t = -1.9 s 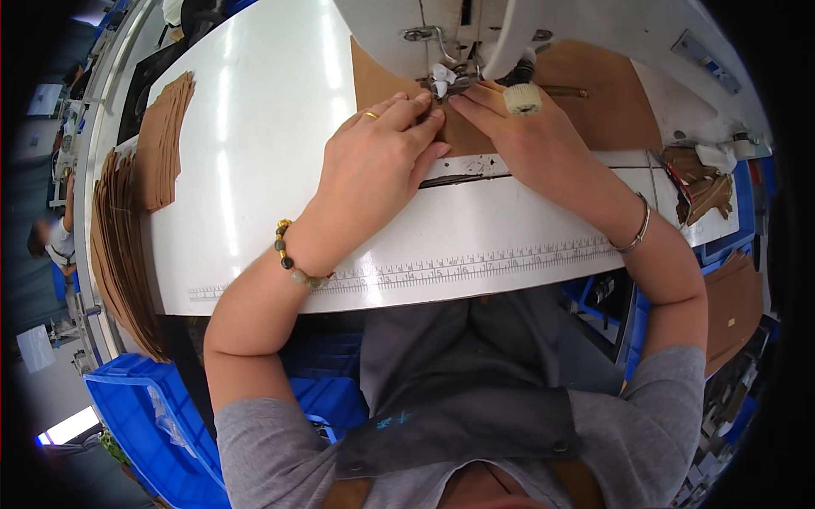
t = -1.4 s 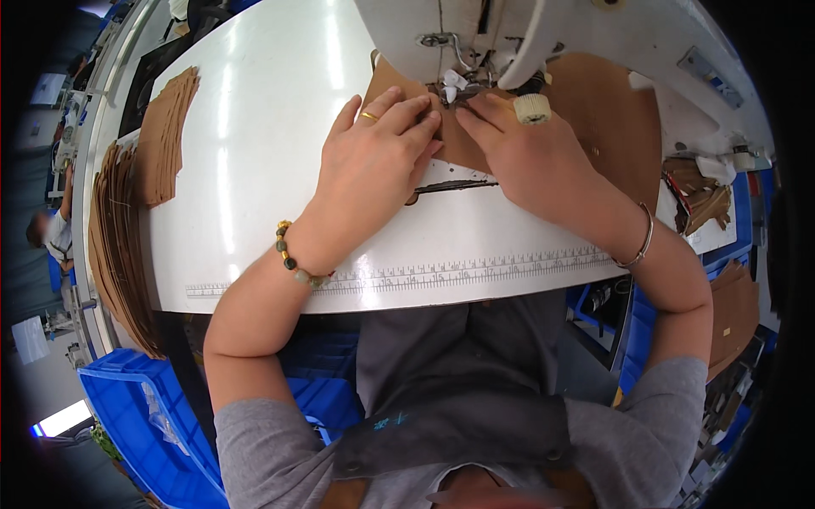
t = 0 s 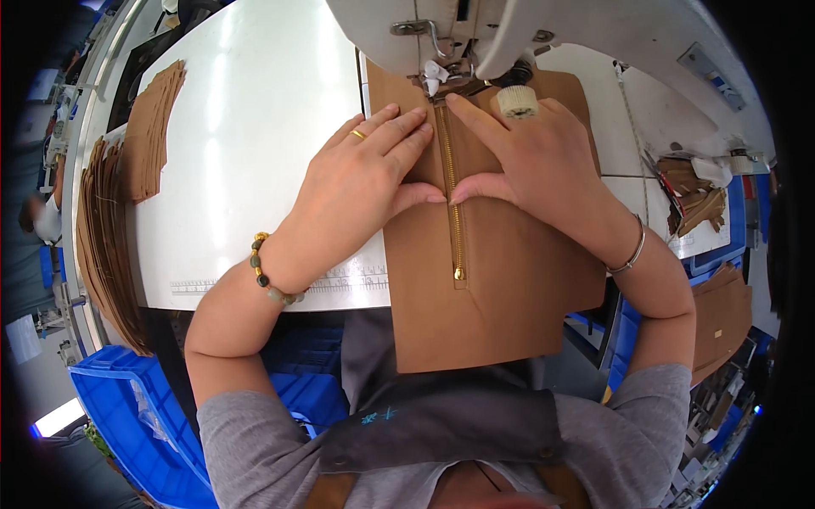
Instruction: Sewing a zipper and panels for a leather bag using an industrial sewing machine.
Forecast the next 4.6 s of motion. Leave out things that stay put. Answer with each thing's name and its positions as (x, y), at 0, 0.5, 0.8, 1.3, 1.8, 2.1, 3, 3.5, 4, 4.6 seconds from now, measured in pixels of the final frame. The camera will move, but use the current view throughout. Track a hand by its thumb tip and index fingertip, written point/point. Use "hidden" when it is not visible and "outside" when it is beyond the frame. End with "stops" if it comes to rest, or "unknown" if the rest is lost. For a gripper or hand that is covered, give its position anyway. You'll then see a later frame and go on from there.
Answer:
brown leather panel with gold zipper: (486, 199) (486, 191) (485, 185) (483, 182) (493, 184) (492, 184) (493, 182) (509, 170) stops
left hand: (429, 195)/(426, 122) (435, 201)/(431, 125) (435, 194)/(430, 123) (437, 191)/(431, 120) (438, 186)/(428, 118) (383, 214)/(377, 175) (437, 294)/(448, 271) (450, 284)/(457, 251) (455, 279)/(449, 274) (456, 291)/(456, 271)
right hand: (464, 193)/(470, 116) (461, 225)/(454, 129) (461, 220)/(454, 125) (462, 216)/(455, 124) (465, 329)/(454, 269) (475, 322)/(457, 276) (523, 321)/(485, 279) (621, 226)/(596, 218) (623, 218)/(596, 196) (584, 209)/(567, 174)

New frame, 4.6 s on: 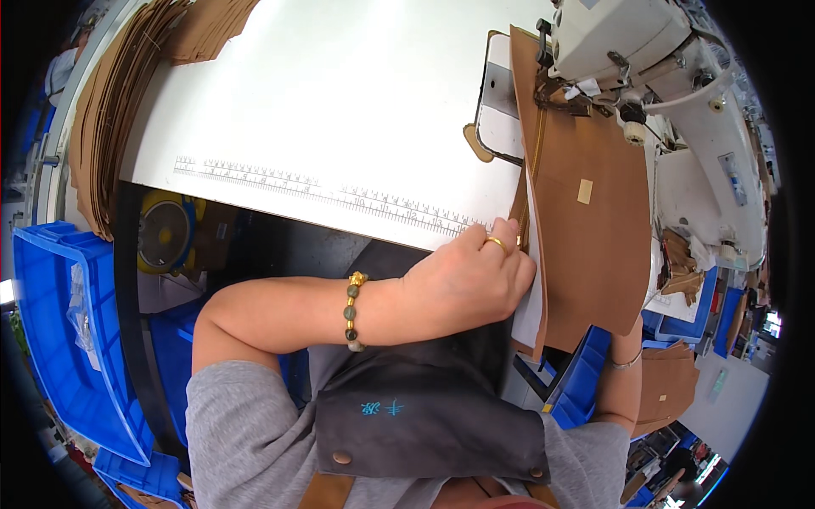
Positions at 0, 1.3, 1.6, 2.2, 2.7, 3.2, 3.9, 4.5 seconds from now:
brown leather panel with gold zipper: (570, 186) (572, 185) (571, 186) (552, 189) (547, 184) (552, 186) (547, 183) (555, 171)
left hand: (494, 268)/(503, 249) (499, 273)/(494, 264) (496, 272)/(493, 264) (459, 295)/(489, 270) (430, 266)/(456, 245) (473, 254)/(503, 181) (476, 259)/(513, 175) (488, 236)/(519, 155)
right hand: (608, 239)/(600, 209) (590, 242)/(586, 208) (586, 253)/(586, 217) (584, 272)/(597, 245) (491, 297)/(503, 251) (503, 289)/(514, 245) (505, 263)/(529, 186) (514, 239)/(535, 163)

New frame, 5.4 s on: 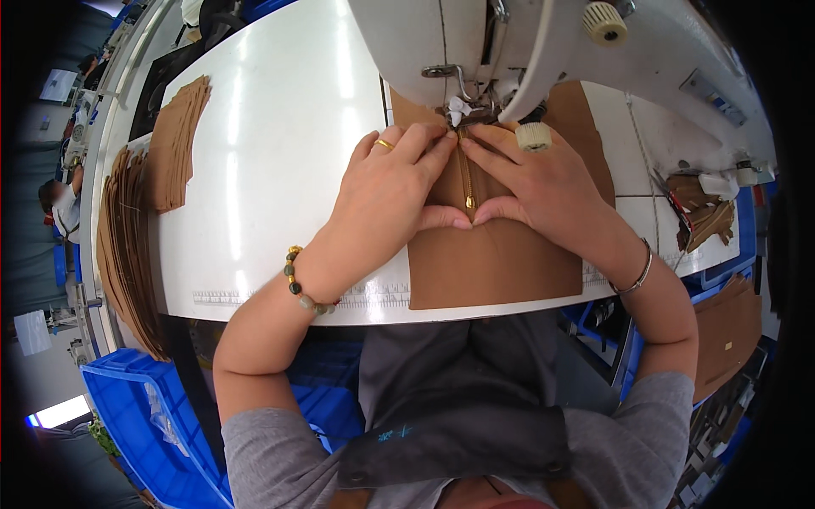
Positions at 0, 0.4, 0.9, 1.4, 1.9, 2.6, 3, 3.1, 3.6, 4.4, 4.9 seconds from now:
brown leather panel with gold zipper: (499, 155) (499, 154) (498, 143) (497, 135) (498, 123) (495, 126) (495, 123) (495, 121) (493, 124) stops
left hand: (462, 224)/(450, 134) (460, 219)/(448, 139) (451, 242)/(453, 181) (455, 233)/(456, 168) (455, 196)/(448, 144) (461, 195)/(452, 142) (461, 195)/(452, 143) (460, 196)/(452, 141) (460, 226)/(457, 158) (461, 203)/(452, 138) (460, 200)/(451, 135)
right hand: (478, 222)/(470, 142) (477, 218)/(470, 143) (480, 245)/(476, 179) (480, 231)/(475, 167) (480, 203)/(470, 141) (483, 205)/(474, 145) (482, 203)/(474, 144) (482, 200)/(474, 144) (485, 203)/(480, 150) (479, 191)/(475, 141) (478, 189)/(475, 139)

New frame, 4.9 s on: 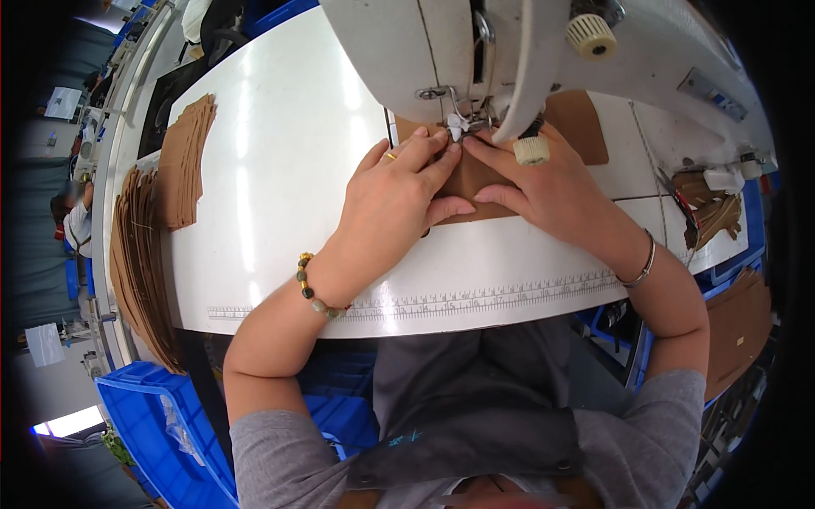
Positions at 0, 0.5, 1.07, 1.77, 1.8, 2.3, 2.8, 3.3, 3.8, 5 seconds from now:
brown leather panel with gold zipper: (494, 137) (495, 138) (533, 175) (529, 176) (529, 176) (528, 171) (528, 171) (527, 174) hidden (545, 151)
left hand: (466, 211)/(454, 146) (465, 210)/(454, 146) (453, 200)/(448, 153) (470, 224)/(455, 159) (470, 225)/(455, 160) (467, 216)/(453, 151) stops
right hand: (484, 199)/(478, 149) (483, 197)/(480, 150) (477, 259)/(480, 201) (490, 215)/(486, 158) (490, 215)/(486, 159) (489, 209)/(487, 153) (489, 207)/(486, 152) (533, 118)/(531, 106) (546, 92)/(539, 89) (320, 240)/(390, 93)

